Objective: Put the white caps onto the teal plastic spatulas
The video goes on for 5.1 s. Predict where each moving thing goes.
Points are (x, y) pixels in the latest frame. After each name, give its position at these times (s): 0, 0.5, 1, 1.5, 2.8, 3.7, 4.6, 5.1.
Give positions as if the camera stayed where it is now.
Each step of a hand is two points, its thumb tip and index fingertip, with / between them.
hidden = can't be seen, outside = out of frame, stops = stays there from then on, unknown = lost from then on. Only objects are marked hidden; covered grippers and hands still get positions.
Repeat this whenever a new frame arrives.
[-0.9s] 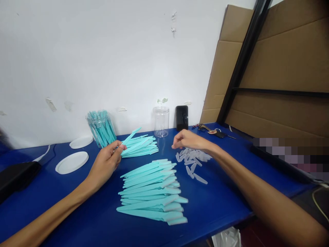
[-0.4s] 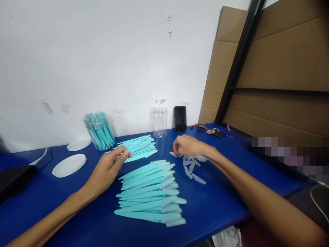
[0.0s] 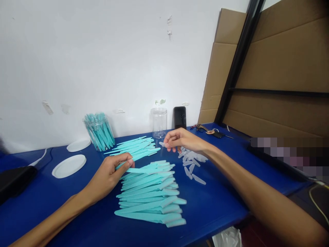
teal plastic spatula: (139, 156) (138, 158) (138, 162) (152, 143) hidden hidden hidden hidden
teal plastic spatula: (137, 171) (138, 172) (140, 177) (120, 147) (129, 149) (134, 155) (134, 155) (136, 160)
translucent white cap: (163, 144) (158, 150) (153, 156) (166, 142) hidden hidden hidden hidden
translucent white cap: (188, 173) (188, 173) (188, 173) (188, 173) (189, 174) (172, 150) (158, 148) (152, 156)
left hand: (133, 159)/(129, 172) (134, 160)/(130, 173) (136, 164)/(131, 176) (117, 141)/(113, 151) (124, 148)/(120, 158) (130, 154)/(126, 164) (130, 154)/(126, 164) (135, 159)/(130, 170)
right hand: (163, 147)/(165, 148) (158, 156)/(161, 153) (152, 159)/(156, 158) (168, 145)/(170, 147) (187, 177)/(194, 171) (174, 153)/(177, 154) (160, 150)/(162, 146) (152, 159)/(157, 154)

